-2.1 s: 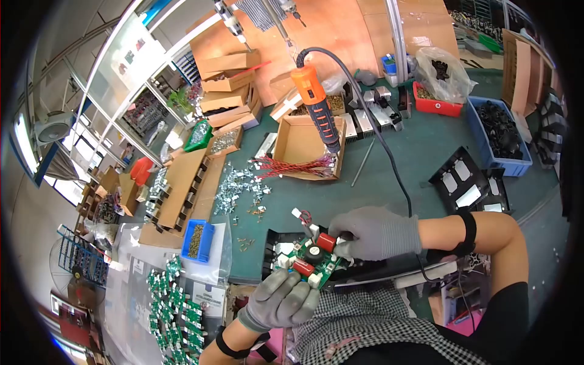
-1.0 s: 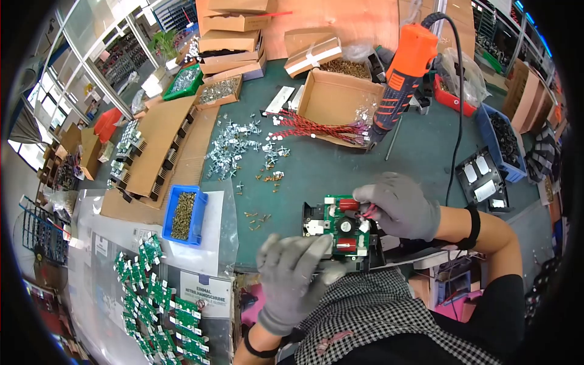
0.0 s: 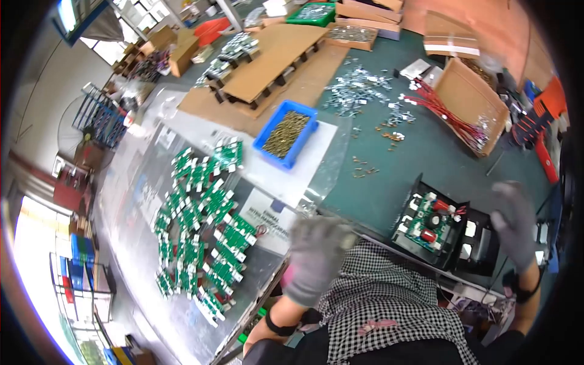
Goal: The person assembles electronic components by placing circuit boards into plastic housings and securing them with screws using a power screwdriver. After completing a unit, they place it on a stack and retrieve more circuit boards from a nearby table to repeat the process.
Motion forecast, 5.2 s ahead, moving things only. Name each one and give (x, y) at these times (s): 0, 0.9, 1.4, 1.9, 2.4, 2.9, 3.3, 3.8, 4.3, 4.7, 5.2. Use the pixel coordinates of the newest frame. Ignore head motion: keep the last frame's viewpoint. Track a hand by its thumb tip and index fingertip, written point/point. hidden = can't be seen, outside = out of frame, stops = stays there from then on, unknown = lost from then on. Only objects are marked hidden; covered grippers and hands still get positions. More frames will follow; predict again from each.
green circuit board with red capacitors: (239, 233) (229, 231) (278, 204) (462, 280) (491, 268) (489, 248) (482, 240) stops
black plastic housing: (429, 224) (429, 224) (429, 224) (429, 224) (429, 224) (429, 224) (453, 223) (451, 217) (466, 211) stops
left hand: (349, 235)/(346, 230) (226, 216)/(235, 216) (265, 207)/(271, 204) (458, 274)/(458, 284) (494, 272)/(501, 250) (527, 216)/(531, 180) (450, 225)/(450, 195) (416, 217)/(422, 198) (399, 148)/(387, 142) (422, 147)/(418, 138) (494, 239)/(513, 202)
right hand: (503, 217)/(502, 189) (526, 266)/(532, 245) (503, 277)/(505, 268) (489, 271)/(492, 257) (493, 298)/(498, 286) (495, 278)/(501, 269) (490, 265)/(496, 253) (486, 268)/(499, 244) (534, 131)/(538, 111) unknown

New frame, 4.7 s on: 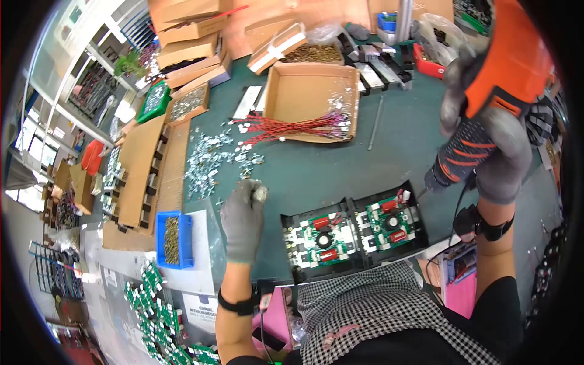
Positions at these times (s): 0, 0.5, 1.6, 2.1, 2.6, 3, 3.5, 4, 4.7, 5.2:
orange and black power screwdriver: (491, 109) (529, 176) (512, 145) (479, 142) (469, 141) (504, 155) (504, 171) (500, 171) (428, 145) (415, 141)
left hand: (264, 192)/(257, 186) (389, 230)/(388, 183) (413, 236)/(386, 181) (403, 249)/(389, 198) (395, 242)/(392, 197) (259, 195)/(252, 192) (326, 222)/(325, 206) (360, 238)/(359, 211) (382, 276)/(376, 252) (378, 269)/(376, 246)
right hand: (490, 110)/(458, 57) (553, 217)/(544, 91) (483, 157)/(494, 95) (448, 155)/(458, 112) (441, 160)/(445, 115) (507, 171)/(490, 97) (519, 203)/(490, 74) (507, 217)/(500, 94) (384, 175)/(394, 119) (371, 173)/(383, 118)

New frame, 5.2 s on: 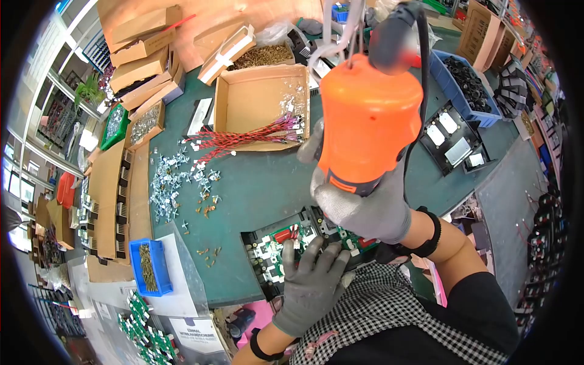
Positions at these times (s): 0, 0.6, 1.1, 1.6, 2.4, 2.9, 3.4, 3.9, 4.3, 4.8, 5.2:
orange and black power screwdriver: (363, 146) (364, 159) (400, 159) (380, 257) (346, 168) (326, 172) (359, 174) (344, 219) (285, 262) (257, 205) (229, 198)
left hand: (350, 275)/(344, 253) (276, 276)/(267, 263) (211, 221)/(201, 217) (282, 269)/(269, 252) (304, 276)/(273, 232) (304, 275)/(272, 234) (209, 218)/(202, 206) (221, 237)/(234, 239) (234, 262)/(248, 257) (250, 276)/(237, 264) (285, 283)/(278, 273)
right hand: (317, 187)/(321, 125) (327, 199)/(316, 136) (352, 196)/(343, 79) (353, 284)/(332, 165) (295, 204)/(296, 138) (279, 206)/(277, 146) (297, 218)/(312, 95) (325, 259)/(299, 72) (264, 294)/(224, 157) (223, 245)/(192, 193) (196, 242)/(199, 182)

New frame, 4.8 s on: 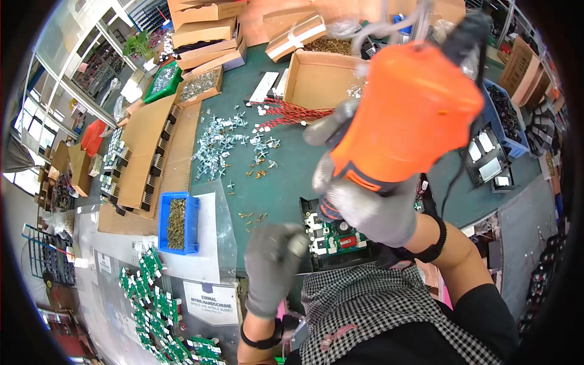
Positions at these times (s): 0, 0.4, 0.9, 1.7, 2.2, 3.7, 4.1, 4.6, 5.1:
orange and black power screwdriver: (388, 141) (353, 136) (300, 139) (501, 158) (531, 160) (514, 166) (504, 162) (511, 160) (528, 180)
left hand: (310, 238)/(297, 225) (334, 255)/(331, 243) (333, 256)/(331, 243) (252, 178)/(248, 174) (339, 203)/(325, 201) (411, 238)/(417, 220) (411, 238)/(417, 221) (409, 238)/(417, 221) (420, 231)/(421, 221)
right hand: (329, 183)/(334, 118) (309, 172)/(316, 120) (277, 189)/(279, 138) (480, 182)/(468, 93) (543, 185)/(515, 89) (503, 168)/(490, 140) (476, 182)/(486, 134) (483, 172)/(493, 129) (514, 183)/(518, 132)

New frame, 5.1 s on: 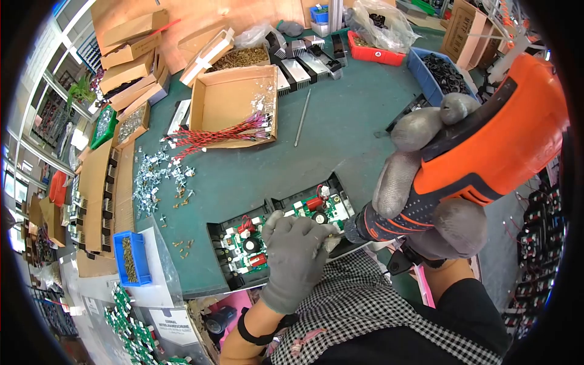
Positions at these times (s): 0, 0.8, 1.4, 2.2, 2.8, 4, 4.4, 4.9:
orange and black power screwdriver: (452, 173) (430, 157) (408, 170) (308, 213) (296, 179) (420, 152) (396, 181) (373, 188)
twisted red wire with white connector: hidden hidden hidden hidden hidden (261, 187) (237, 175) (239, 176)
left hand: (332, 241)/(330, 230) (318, 251)/(316, 239) (316, 249)/(314, 240) (232, 251)/(220, 243) (251, 246)/(233, 239) (238, 179)/(249, 172) (282, 210)/(281, 208) (285, 209)/(283, 209)
right hand: (419, 184)/(421, 102) (406, 178)/(401, 119) (362, 197)/(372, 138) (332, 296)/(318, 44) (303, 271)/(292, 46) (381, 193)/(381, 79) (337, 200)/(364, 131) (303, 227)/(323, 161)

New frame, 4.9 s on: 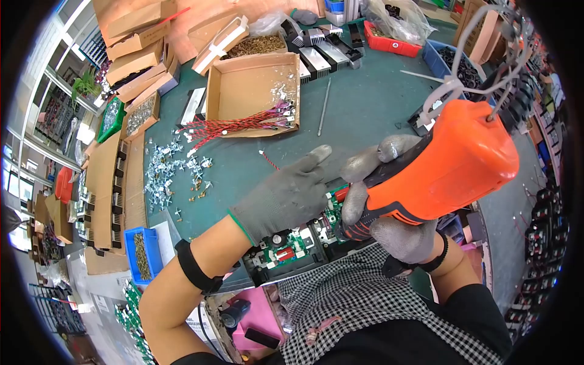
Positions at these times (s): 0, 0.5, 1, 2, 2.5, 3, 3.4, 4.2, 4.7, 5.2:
orange and black power screwdriver: (424, 181) (412, 198) (399, 204) (397, 190) (374, 197) (378, 202) (383, 195) (347, 192) (323, 286) (337, 221)
twisted red wire with white connector: (276, 167) (266, 171) (262, 176) (280, 179) (283, 177) (288, 174) (269, 184) stops
left hand: (317, 201)/(314, 200) (317, 196)/(311, 199) (319, 196)/(313, 198) (324, 259)/(330, 219) (337, 265)/(351, 208) (319, 255)/(341, 214) (317, 256)/(323, 229) (218, 224)/(207, 217) (270, 260)/(252, 255) (283, 261)/(263, 251)
right hand: (352, 220)/(377, 153) (337, 233)/(342, 178) (331, 231)/(332, 188) (334, 221)/(340, 170) (311, 237)/(318, 181) (309, 239)/(314, 188) (326, 232)/(326, 185) (326, 254)/(325, 55) (356, 356)/(327, 80) (289, 266)/(310, 91)

